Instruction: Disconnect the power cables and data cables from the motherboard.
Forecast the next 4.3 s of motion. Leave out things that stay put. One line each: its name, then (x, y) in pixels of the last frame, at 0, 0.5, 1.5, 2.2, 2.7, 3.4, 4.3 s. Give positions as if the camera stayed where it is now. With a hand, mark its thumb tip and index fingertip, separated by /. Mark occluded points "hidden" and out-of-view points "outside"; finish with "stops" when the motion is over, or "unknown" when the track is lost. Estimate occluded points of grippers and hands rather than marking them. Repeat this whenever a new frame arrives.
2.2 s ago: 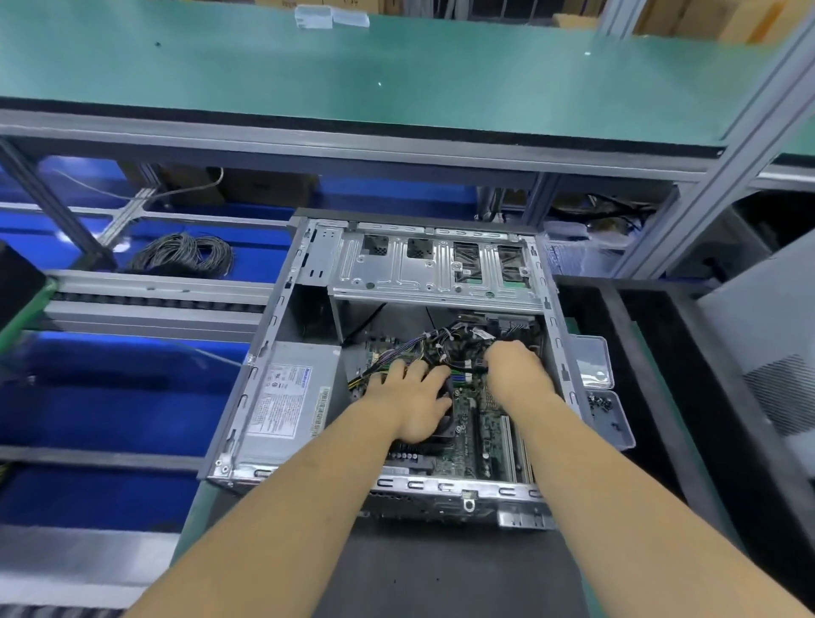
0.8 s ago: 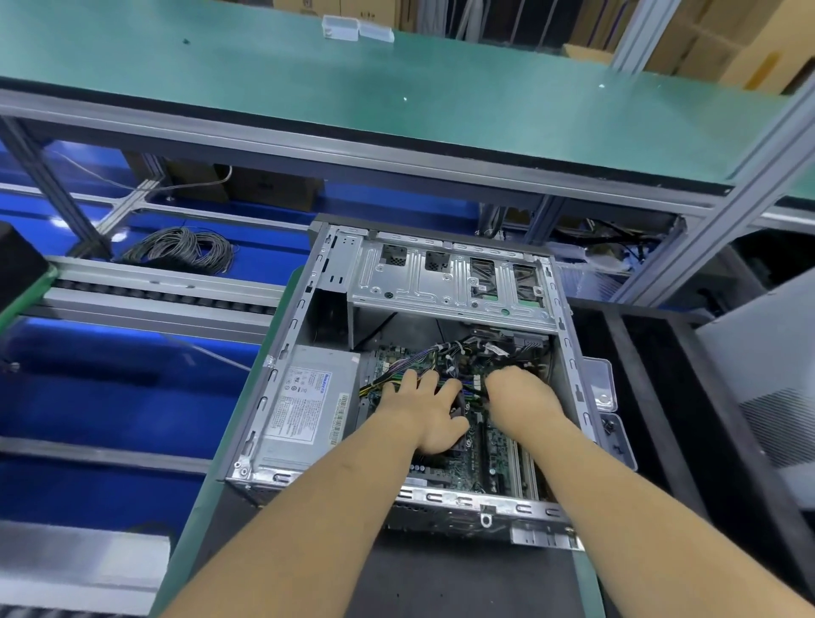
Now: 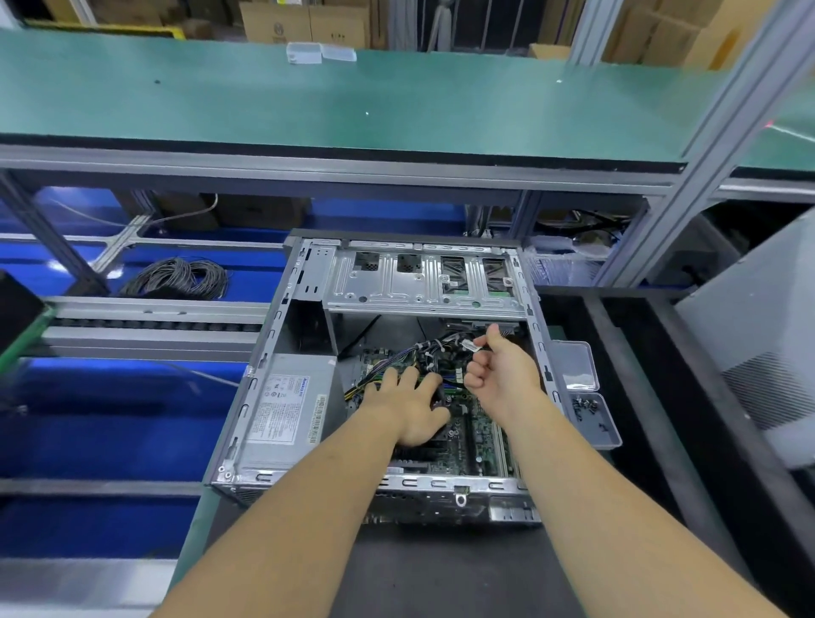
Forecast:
black and yellow power cable bundle: (442, 347) (441, 349) (443, 353) (441, 359) (439, 350) (423, 346) (434, 349)
left hand: (444, 407)/(434, 378) (443, 412)/(436, 381) (452, 464)/(427, 383) (452, 463)/(427, 383) (454, 463)/(424, 387) (415, 346)/(399, 348) (432, 369)/(414, 358)
right hand: (488, 329)/(476, 347) (494, 334)/(475, 348) (500, 334)/(481, 352) (467, 357)/(457, 367) (472, 342)/(469, 382) (436, 385)/(413, 387) (458, 366)/(469, 356)

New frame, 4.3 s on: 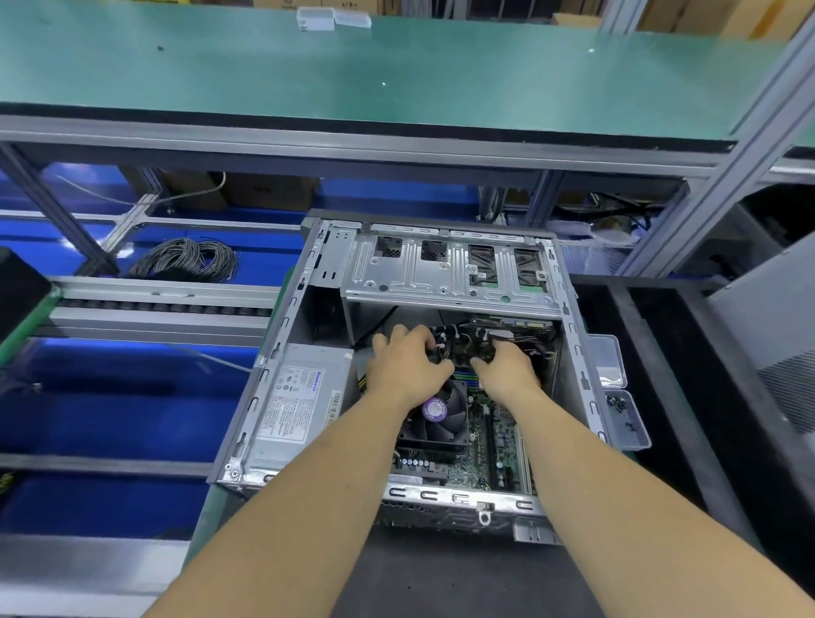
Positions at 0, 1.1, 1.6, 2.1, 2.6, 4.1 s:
left hand: (451, 362)/(431, 349) (458, 372)/(414, 327) (477, 401)/(419, 328) stops
right hand: (477, 358)/(488, 348) (467, 353)/(468, 362) (470, 345)/(472, 366) (470, 345)/(470, 365) (474, 348)/(465, 359) (473, 347)/(479, 363)

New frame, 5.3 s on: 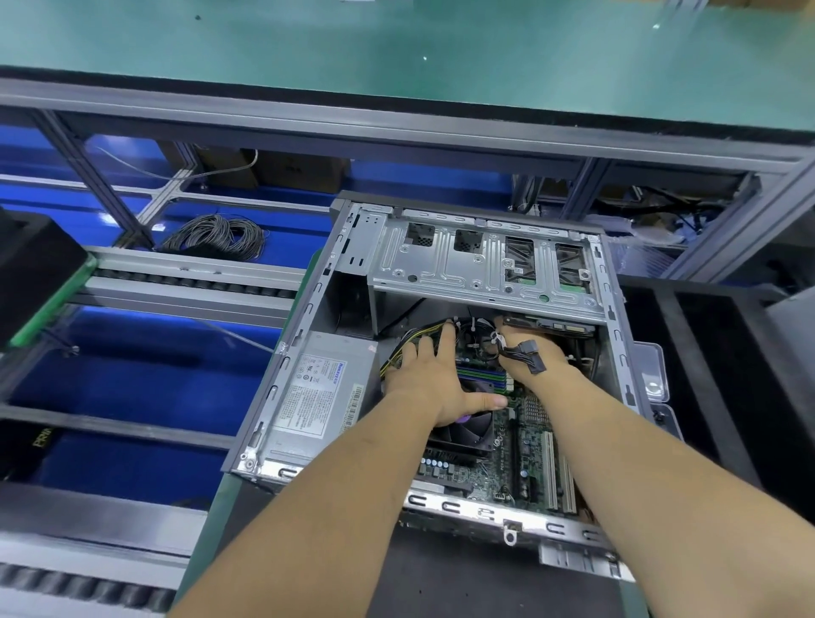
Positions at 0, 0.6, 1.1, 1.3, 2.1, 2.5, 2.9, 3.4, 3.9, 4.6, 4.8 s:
black and yellow power cable bundle: (466, 329) (462, 327) (474, 330) (469, 330) (461, 319) (460, 321) (459, 320) (463, 318) (455, 318) stops
left hand: (506, 401)/(447, 321) (506, 402)/(445, 320) (488, 370)/(444, 327) (444, 338)/(436, 332) (491, 411)/(452, 342) (491, 372)/(445, 341) (486, 371)/(445, 328) (499, 389)/(443, 324) (492, 430)/(452, 352) stops
right hand: (503, 341)/(497, 341) (501, 343)/(497, 347) (520, 361)/(511, 363) (506, 360)/(499, 372) (475, 319)/(503, 325) (467, 345)/(479, 333) (480, 341)/(479, 331) (482, 332)/(493, 328) (461, 343)/(473, 333) (462, 344)/(475, 328) (463, 341)/(477, 326)

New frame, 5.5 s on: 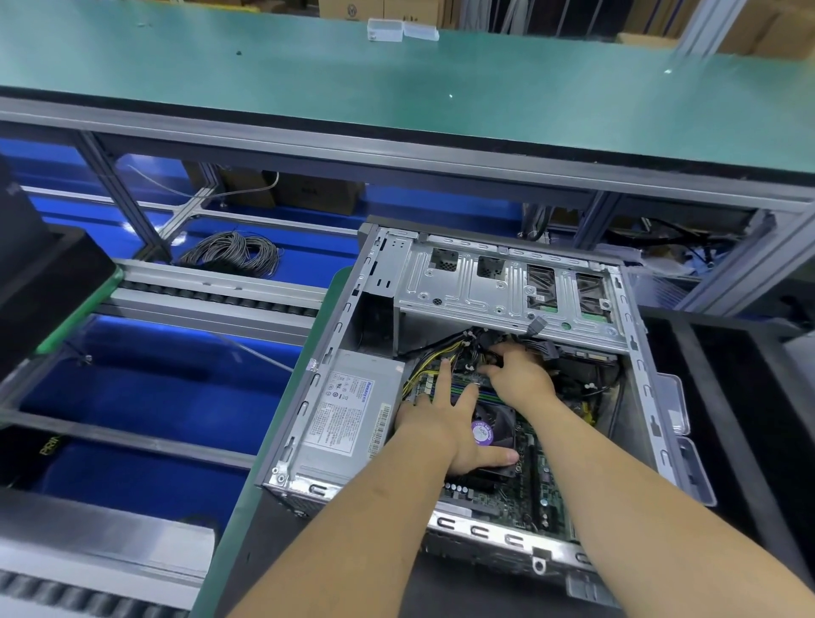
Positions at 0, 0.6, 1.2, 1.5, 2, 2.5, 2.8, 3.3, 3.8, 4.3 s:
black and yellow power cable bundle: (472, 342) (473, 342) (472, 341) (472, 345) (438, 373) (450, 375) (472, 385) (489, 388) (501, 394) (498, 393)
left hand: (513, 461)/(475, 381) (513, 460)/(475, 380) (514, 458)/(473, 380) (508, 453)/(467, 379) (486, 480)/(468, 407) (495, 481)/(464, 385) (494, 482)/(466, 386) (493, 482)/(465, 393) (493, 483)/(465, 386) (494, 482)/(464, 386)
right hand: (484, 366)/(492, 347) (483, 366)/(489, 349) (492, 353)/(507, 360) (484, 366)/(493, 384) (440, 356)/(456, 377) (462, 365)/(458, 371) (488, 384)/(474, 377) (510, 401)/(499, 374) (522, 438)/(509, 383) (514, 403)/(514, 397)

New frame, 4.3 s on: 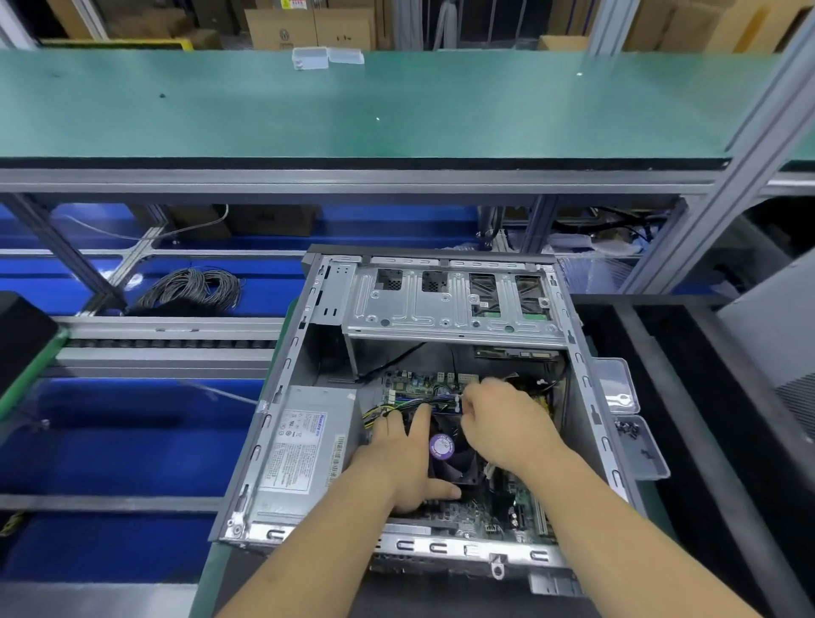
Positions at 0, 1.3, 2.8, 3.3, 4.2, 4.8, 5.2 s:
black and yellow power cable bundle: (456, 401) (464, 405) (475, 397) (473, 394) (439, 356) (374, 360) (379, 360)
left hand: (460, 490)/(424, 399) (458, 492)/(421, 407) (459, 493)/(420, 405) (461, 447)/(449, 404) (446, 421)/(407, 392) (457, 466)/(443, 406) (459, 466)/(441, 411)
right hand: (471, 409)/(471, 403) (491, 417)/(500, 422) (509, 426)/(522, 434) (518, 406)/(520, 409) (469, 383)/(463, 373) (386, 367)/(382, 343) (423, 374)/(405, 369)

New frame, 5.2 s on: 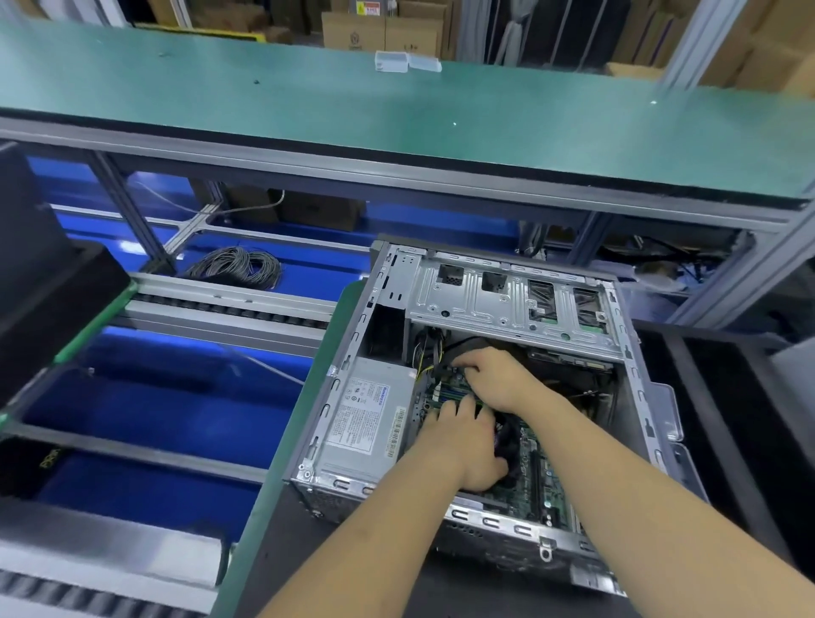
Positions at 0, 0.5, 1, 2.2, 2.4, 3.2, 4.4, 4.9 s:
left hand: (502, 460)/(487, 406) (440, 343)/(445, 346) (401, 352)/(388, 377) (415, 350)/(390, 382) (416, 350)/(390, 383) (418, 349)/(389, 382) (423, 358)/(411, 384) (423, 358)/(411, 385)
right hand: (472, 369)/(453, 363) (480, 388)/(468, 381) (431, 455)/(437, 409) (441, 416)/(431, 412) (438, 406)/(429, 407) (432, 441)/(432, 436) (433, 472)/(432, 482) (481, 495)/(460, 510)

